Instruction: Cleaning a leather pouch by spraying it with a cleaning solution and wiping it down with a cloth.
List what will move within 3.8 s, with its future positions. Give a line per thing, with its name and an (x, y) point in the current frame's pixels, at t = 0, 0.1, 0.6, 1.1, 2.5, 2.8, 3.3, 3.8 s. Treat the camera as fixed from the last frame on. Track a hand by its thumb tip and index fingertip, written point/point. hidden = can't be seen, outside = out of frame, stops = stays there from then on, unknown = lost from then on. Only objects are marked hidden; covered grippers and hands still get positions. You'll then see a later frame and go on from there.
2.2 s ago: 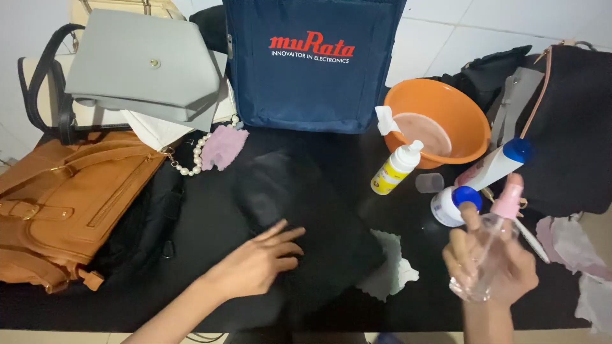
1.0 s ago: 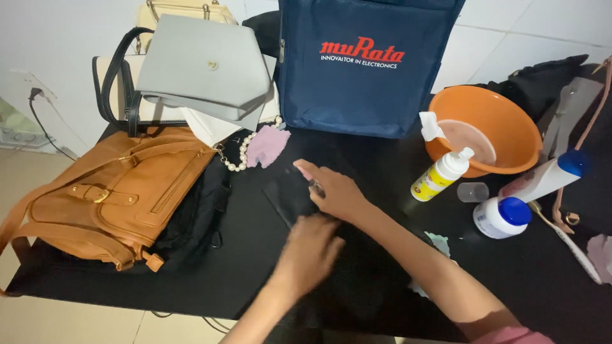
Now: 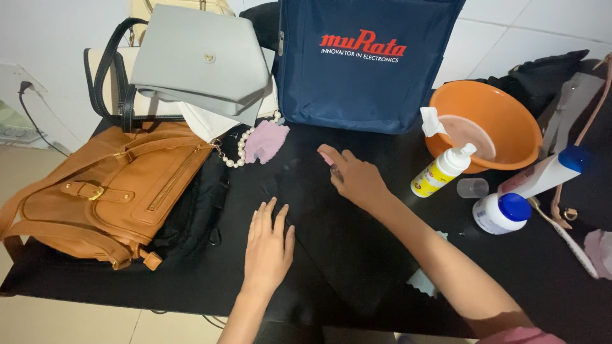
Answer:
small clear spray bottle with pink nozzle: (336, 170) (338, 170) (355, 156) (340, 180) (365, 191) (378, 182) (393, 160) (393, 140)
left hand: (290, 227)/(286, 205) (291, 227)/(286, 205) (291, 227)/(286, 206) (291, 225)/(267, 201) (293, 226)/(271, 203) stops
right hand: (333, 172)/(322, 147) (335, 173)/(325, 147) (352, 161)/(344, 134) (330, 187)/(322, 154) (356, 196)/(350, 174) (372, 187)/(366, 157) (381, 161)/(402, 116) (374, 156)/(418, 116)

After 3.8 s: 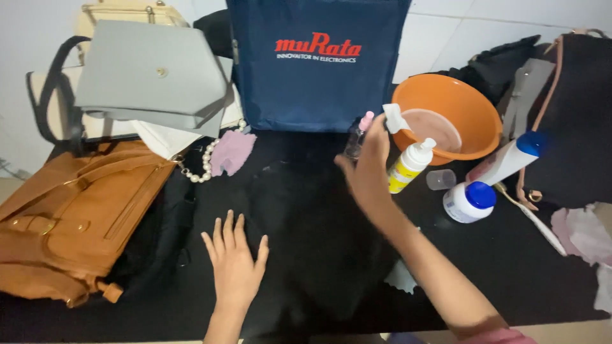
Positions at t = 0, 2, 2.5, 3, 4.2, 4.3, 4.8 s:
white wiping cloth: (590, 232) hidden (350, 233) (301, 231) (282, 240) (286, 248) (281, 254)
left hand: (263, 238)/(242, 217) (261, 239)/(243, 215) (328, 215)/(343, 213) (289, 202)/(311, 195) (272, 233)/(276, 230) (285, 243)/(285, 235) (279, 230)/(285, 229)

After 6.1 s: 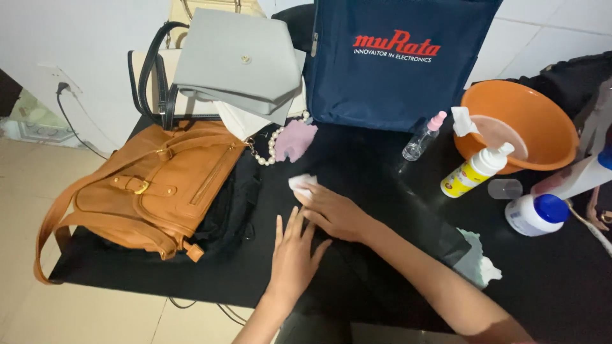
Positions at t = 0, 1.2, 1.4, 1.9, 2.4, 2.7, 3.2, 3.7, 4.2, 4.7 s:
white wiping cloth: (303, 186) (360, 145) (344, 149) (341, 155) (342, 169) (352, 204) (343, 189) (341, 192) (321, 183) (312, 167)
left hand: (327, 242)/(315, 216) (329, 239)/(316, 212) (329, 240)/(316, 211) (330, 239)/(317, 212) (329, 239)/(315, 212) (330, 239)/(320, 217) (332, 241)/(334, 218) (332, 240)/(333, 219) (331, 241)/(331, 223) (332, 239)/(334, 217)
right hand: (304, 210)/(294, 193) (350, 167)/(346, 147) (338, 165)/(333, 150) (337, 171)/(330, 158) (337, 189)/(330, 178) (354, 226)/(345, 212) (344, 211)/(334, 189) (339, 215)/(328, 193) (318, 207)/(313, 190) (312, 185)/(301, 174)

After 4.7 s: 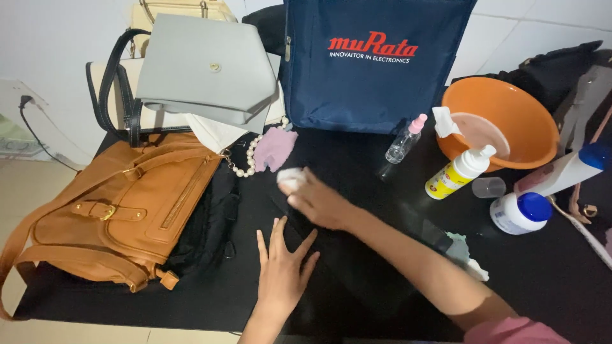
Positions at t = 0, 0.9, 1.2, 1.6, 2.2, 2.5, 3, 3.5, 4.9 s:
white wiping cloth: (291, 179) (310, 216) (319, 181) (310, 212) (345, 157) (302, 192) (329, 168) (339, 186) (318, 148)
right hand: (291, 198)/(280, 186) (323, 222)/(299, 222) (326, 194)/(306, 187) (320, 227)/(298, 218) (339, 177)/(333, 158) (300, 217)/(290, 202) (325, 187)/(316, 169) (337, 212)/(328, 192) (309, 165)/(304, 150)

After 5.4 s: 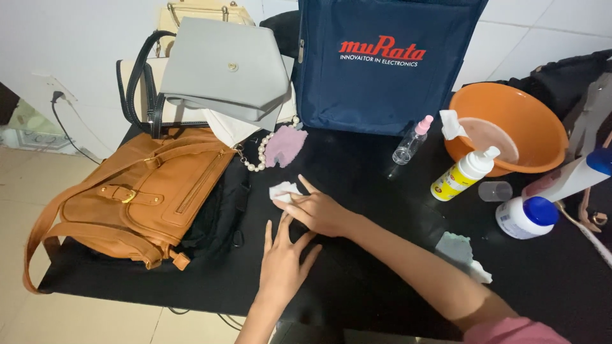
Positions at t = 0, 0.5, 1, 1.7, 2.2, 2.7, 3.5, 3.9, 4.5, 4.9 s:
white wiping cloth: (284, 193) (313, 172) (335, 152) (293, 200) (287, 194) (311, 163) (285, 178) (299, 190) (336, 159) (333, 168)
left hand: (317, 247)/(316, 232) (317, 245)/(316, 230) (317, 243)/(311, 218) (310, 240)/(296, 216) (307, 240)/(296, 222) (308, 238)/(297, 219) (308, 238)/(298, 221) (309, 239)/(299, 220) stops
right hand: (292, 211)/(276, 200) (307, 194)/(309, 188) (322, 172)/(321, 156) (298, 218)/(283, 205) (291, 210)/(281, 199) (305, 178)/(300, 174) (288, 198)/(279, 191) (311, 203)/(293, 197) (325, 179)/(326, 164) (317, 188)/(321, 165)

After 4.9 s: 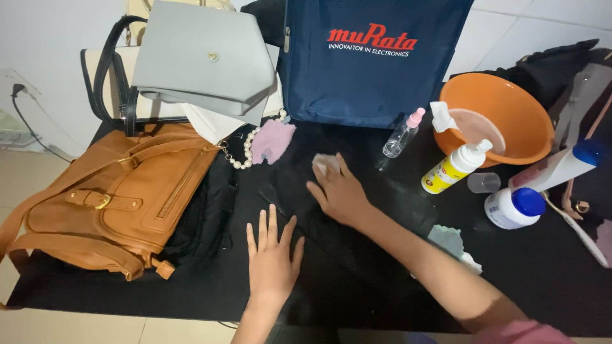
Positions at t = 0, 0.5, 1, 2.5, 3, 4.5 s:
white wiping cloth: (324, 164) (282, 194) (264, 183) (288, 200) (322, 158) (268, 184)
right hand: (308, 186)/(312, 161) (283, 211)/(274, 203) (272, 198)/(259, 189) (289, 223)/(274, 207) (316, 174)/(311, 165) (271, 201)/(260, 191)

